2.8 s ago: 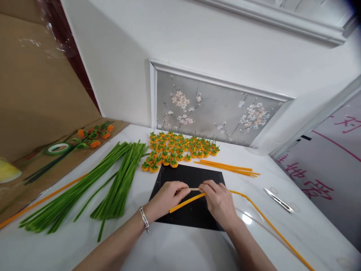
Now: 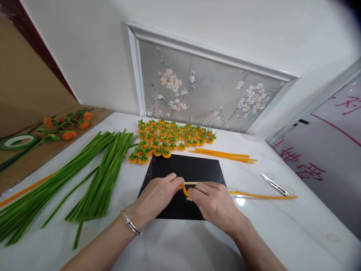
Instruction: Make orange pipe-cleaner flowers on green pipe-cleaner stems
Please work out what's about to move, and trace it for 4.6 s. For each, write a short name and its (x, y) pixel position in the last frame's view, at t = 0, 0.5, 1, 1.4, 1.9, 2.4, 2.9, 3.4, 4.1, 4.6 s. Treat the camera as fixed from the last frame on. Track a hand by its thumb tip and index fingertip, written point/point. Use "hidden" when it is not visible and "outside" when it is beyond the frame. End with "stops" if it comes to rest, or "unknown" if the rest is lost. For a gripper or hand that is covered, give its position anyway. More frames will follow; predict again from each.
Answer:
long orange pipe cleaner: (236, 193) (247, 202) (237, 195) (237, 198) (249, 195) (198, 195) (191, 194) (200, 190) (189, 190) (194, 190)
wooden stick: (191, 183) (199, 200) (200, 186) (193, 180) (200, 195) (207, 203) (191, 177) (203, 197) (189, 174) (193, 188)
left hand: (180, 185)/(181, 187) (187, 193)/(182, 201) (186, 190)/(190, 187) (182, 184)/(187, 179) (189, 196)/(187, 199) (192, 199)/(192, 203) (182, 181)/(188, 176) (188, 195)/(190, 198) (179, 177)/(181, 177) (183, 186)/(187, 188)
right hand: (189, 196)/(192, 200) (199, 181)/(196, 184) (194, 197)/(199, 204) (197, 198)/(200, 208) (201, 184)/(200, 186) (200, 191)/(199, 200) (198, 203)/(204, 215) (205, 182)/(202, 185) (193, 202)/(204, 214) (203, 185)/(196, 185)

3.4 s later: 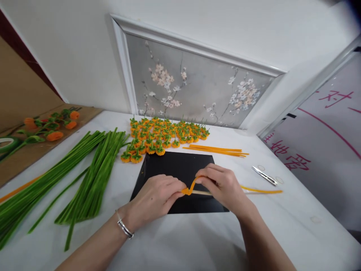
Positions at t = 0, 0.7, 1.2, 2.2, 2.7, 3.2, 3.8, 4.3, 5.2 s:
long orange pipe cleaner: (192, 186) (183, 186) (187, 186) (186, 182) (185, 181) (192, 185) (189, 182) (187, 180) (192, 188)
wooden stick: (196, 192) (183, 171) (187, 184) (189, 173) (188, 177) (196, 189) (191, 175) (189, 175) (199, 190)
left hand: (182, 191)/(184, 194) (172, 174)/(174, 174) (177, 183)/(181, 185) (175, 175)/(179, 175) (174, 177)/(179, 178) (180, 186)/(186, 188) (176, 176)/(180, 176) (175, 175)/(179, 176) (180, 185)/(188, 187)
right hand: (197, 177)/(195, 181) (186, 197)/(197, 208) (195, 181)/(189, 181) (190, 194)/(195, 204) (193, 182)/(190, 184) (198, 175)/(198, 182) (193, 195)/(191, 203) (193, 186)/(192, 190) (195, 187)/(196, 197)

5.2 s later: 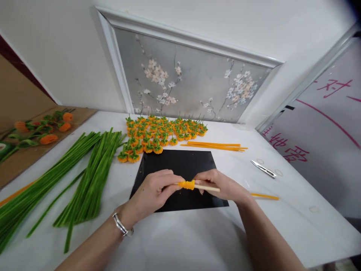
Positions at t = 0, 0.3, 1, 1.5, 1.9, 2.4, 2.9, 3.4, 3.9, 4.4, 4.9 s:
long orange pipe cleaner: (190, 185) (184, 174) (190, 181) (193, 188) (186, 172) (186, 173) (182, 174) (179, 180) (176, 180) (184, 185) (187, 192)
wooden stick: (197, 187) (185, 168) (197, 181) (199, 189) (193, 172) (194, 171) (191, 172) (188, 176) (179, 174) (189, 185) (193, 194)
left hand: (178, 183)/(186, 185) (170, 171)/(175, 169) (175, 179)/(180, 178) (179, 184)/(187, 185) (174, 174)/(179, 171) (175, 176)/(179, 177) (172, 176)/(175, 178) (179, 186)/(182, 168) (174, 178)/(177, 175) (182, 187)/(183, 187) (185, 191)/(185, 187)
right hand: (194, 184)/(195, 193) (190, 191)/(192, 201) (198, 174)/(193, 176) (197, 175)/(199, 186) (195, 184)/(197, 196) (191, 173)/(187, 170) (187, 172)/(192, 187) (184, 177)/(191, 191) (189, 191)/(193, 200) (192, 178)/(187, 179) (190, 184)/(190, 189)

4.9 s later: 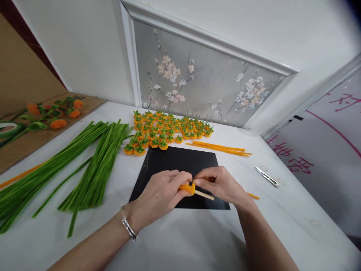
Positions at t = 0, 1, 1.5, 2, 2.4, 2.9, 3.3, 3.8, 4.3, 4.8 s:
long orange pipe cleaner: (191, 189) (186, 177) (189, 181) (192, 187) (192, 185) (191, 182) (185, 172) (185, 173) (185, 176) (187, 181)
wooden stick: (197, 192) (189, 173) (191, 181) (199, 189) (198, 185) (196, 183) (192, 172) (189, 171) (188, 173) (192, 182)
left hand: (190, 188)/(190, 184) (181, 175)/(187, 172) (188, 182)/(188, 182) (189, 186)/(192, 186) (189, 187)/(198, 182) (190, 184)/(197, 181) (183, 177)/(190, 165) (182, 175)/(188, 172) (181, 177)/(186, 172) (185, 181)/(187, 185)
right hand: (195, 182)/(194, 187) (193, 182)/(193, 189) (196, 175)/(195, 180) (194, 183)/(199, 187) (193, 177)/(196, 184) (192, 182)/(195, 186) (197, 173)/(198, 183) (196, 186)/(198, 193) (193, 180)/(194, 183) (194, 172)/(191, 173)

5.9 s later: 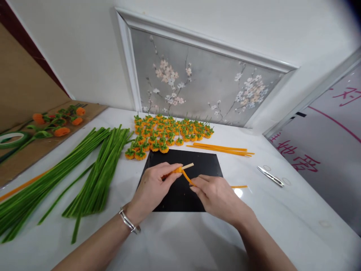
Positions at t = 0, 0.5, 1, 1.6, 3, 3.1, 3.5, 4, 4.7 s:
long orange pipe cleaner: (181, 171) (184, 174) (184, 172) (184, 173) (189, 176) stops
wooden stick: (184, 168) (188, 172) (187, 171) (186, 170) (193, 173) (193, 173) (193, 172) stops
left hand: (179, 172)/(184, 166) (181, 177)/(187, 169) (182, 175)/(186, 168) (180, 173)/(186, 166) (191, 181)/(192, 191) stops
right hand: (195, 186)/(195, 193) (201, 182)/(194, 183) (201, 182)/(195, 186) (199, 186)/(194, 193) (193, 179)/(191, 165) (193, 180)/(192, 166) (193, 178)/(193, 166) (193, 177)/(194, 167) (192, 175)/(193, 167)

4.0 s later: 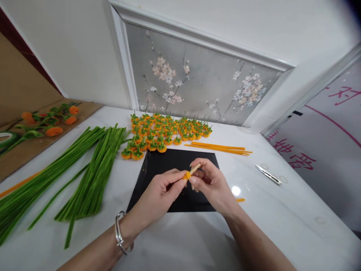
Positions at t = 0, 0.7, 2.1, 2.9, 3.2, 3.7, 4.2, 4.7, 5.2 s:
long orange pipe cleaner: (187, 175) (187, 174) (184, 175) (184, 180) (184, 180) (182, 174) (181, 177) (185, 184) (188, 187)
wooden stick: (192, 172) (191, 170) (189, 172) (189, 178) (189, 177) (185, 172) (185, 174) (188, 182) (194, 188)
left hand: (188, 181)/(191, 191) (187, 179)/(190, 190) (184, 180)/(187, 183) (181, 183)/(178, 196) (182, 183)/(179, 195) (182, 178)/(186, 176) (179, 179)/(184, 168) (181, 185)/(187, 185) (186, 190)/(188, 189)
right hand: (191, 178)/(192, 167) (190, 176)/(191, 167) (190, 181)/(187, 174) (187, 180)/(187, 180) (187, 180)/(187, 180) (191, 181)/(190, 188) (194, 184)/(190, 189) (193, 184)/(190, 187) (194, 175)/(194, 181)

